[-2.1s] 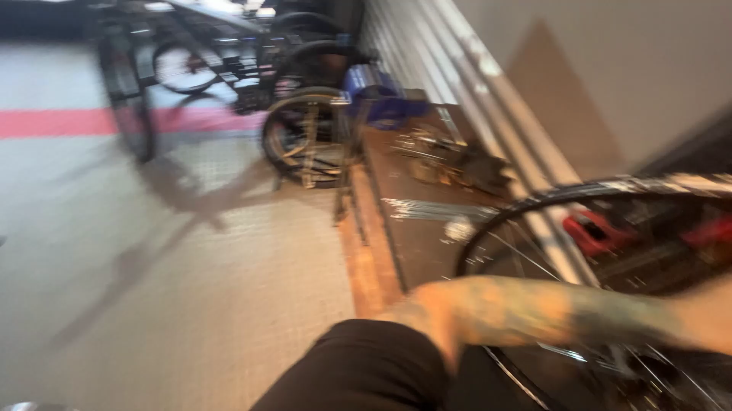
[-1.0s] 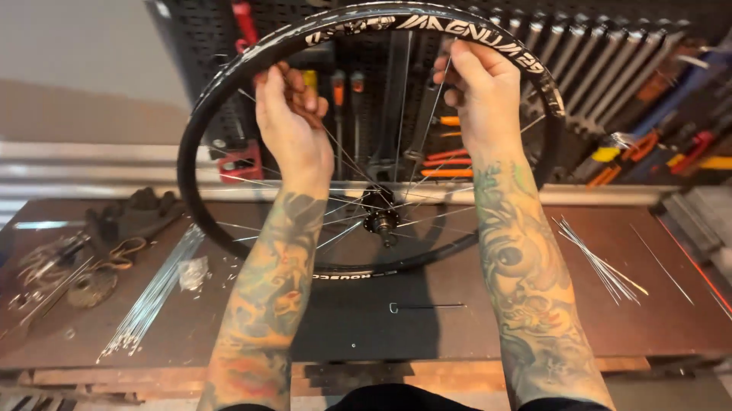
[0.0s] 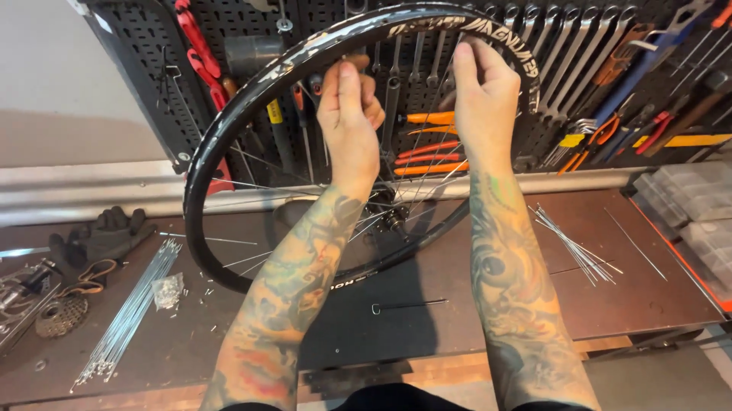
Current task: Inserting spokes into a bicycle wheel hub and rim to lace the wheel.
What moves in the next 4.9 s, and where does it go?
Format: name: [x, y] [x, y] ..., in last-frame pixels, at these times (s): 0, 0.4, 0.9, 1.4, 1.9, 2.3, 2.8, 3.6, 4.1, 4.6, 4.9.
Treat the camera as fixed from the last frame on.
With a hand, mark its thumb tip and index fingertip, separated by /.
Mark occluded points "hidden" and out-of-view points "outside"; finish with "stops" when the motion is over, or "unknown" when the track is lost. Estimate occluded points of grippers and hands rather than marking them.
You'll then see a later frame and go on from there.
black spoked bicycle wheel: [375, 171] [366, 170] [356, 176] [362, 172] [363, 174] [366, 177] [374, 179] [389, 174] [365, 166] [338, 165] [329, 180]
left hand: [349, 69]/[370, 64] [364, 95]/[364, 74] [322, 96]/[327, 94] [311, 93]/[320, 96] [306, 94]/[327, 96] [329, 87]/[343, 82] [313, 181]/[291, 149] [268, 127]/[264, 115] [217, 144]/[211, 137] [374, 175]/[373, 151] [396, 72]/[391, 55]
right hand: [464, 49]/[446, 50] [455, 34]/[442, 31] [448, 35]/[445, 32] [451, 38]/[451, 33] [455, 39]/[446, 37] [452, 66]/[456, 69] [379, 61]/[376, 64] [367, 57]/[366, 57] [531, 156]/[512, 143] [491, 116]/[482, 108] [425, 72]/[420, 70]

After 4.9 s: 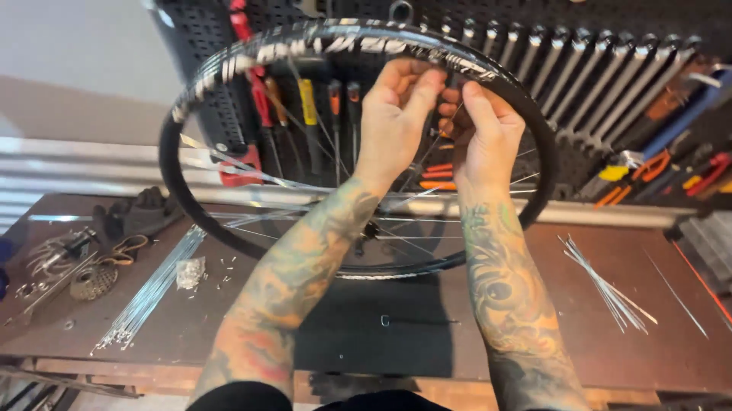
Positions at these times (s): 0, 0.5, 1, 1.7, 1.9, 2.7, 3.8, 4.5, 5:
black spoked bicycle wheel: [360, 183] [332, 187] [314, 179] [351, 180] [358, 181] [348, 179] [329, 168] [347, 177] [356, 173]
left hand: [437, 83]/[434, 67] [354, 65]/[365, 74] [322, 61]/[331, 63] [343, 56]/[348, 53] [347, 51]/[356, 51] [347, 44]/[352, 50] [298, 64]/[301, 61] [311, 74]/[323, 75] [371, 73]/[367, 52]
right hand: [467, 86]/[461, 84] [399, 56]/[389, 59] [356, 55]/[361, 59] [375, 64]/[374, 58] [386, 60]/[378, 57] [380, 51]/[373, 49] [533, 137]/[566, 119] [498, 110]/[511, 95] [484, 97]/[493, 75]

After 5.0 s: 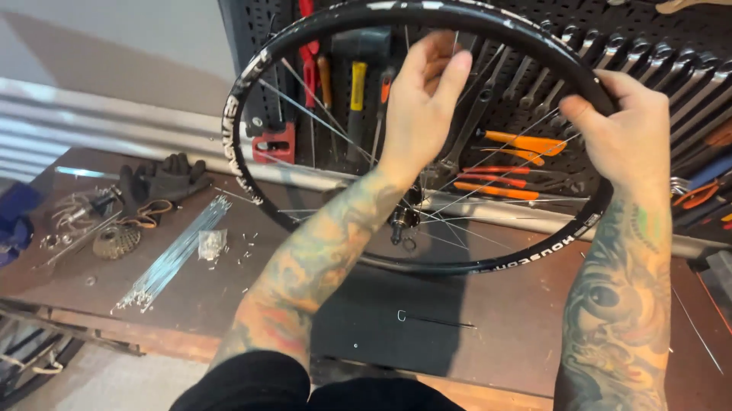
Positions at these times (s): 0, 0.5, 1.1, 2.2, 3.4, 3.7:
left hand: [462, 68]/[455, 44] [452, 39]/[461, 38] [442, 27]/[450, 45] [467, 30]/[451, 12] [446, 31]/[442, 52] [443, 27]/[431, 53]
right hand: [563, 107]/[575, 85] [557, 96]/[574, 79] [554, 86]/[566, 81] [530, 92]/[551, 68] [514, 89]/[540, 50] [509, 88]/[538, 48]

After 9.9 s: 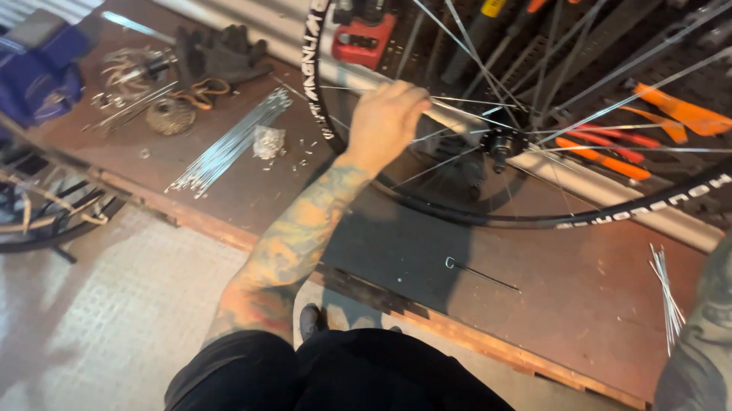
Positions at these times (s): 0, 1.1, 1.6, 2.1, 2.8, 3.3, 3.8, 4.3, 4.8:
black spoked bicycle wheel: hidden hidden [621, 151] [633, 155] [641, 153] [677, 160] [665, 146] [668, 149] [691, 161]

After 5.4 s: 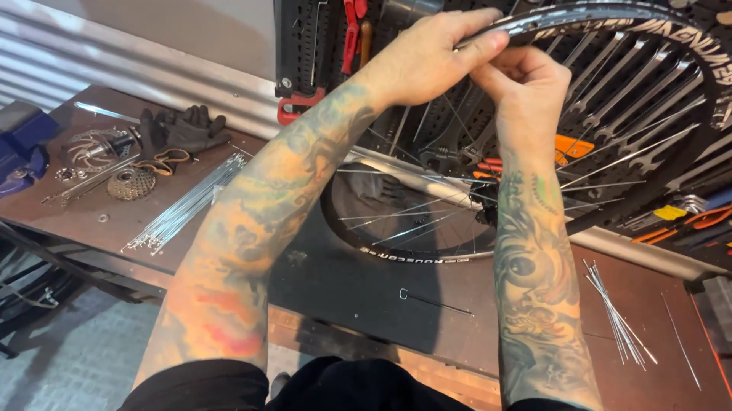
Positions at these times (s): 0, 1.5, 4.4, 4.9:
left hand: [504, 38]/[502, 47] [443, 72]/[456, 36] unknown
right hand: [470, 57]/[487, 70] [446, 74]/[446, 86] unknown

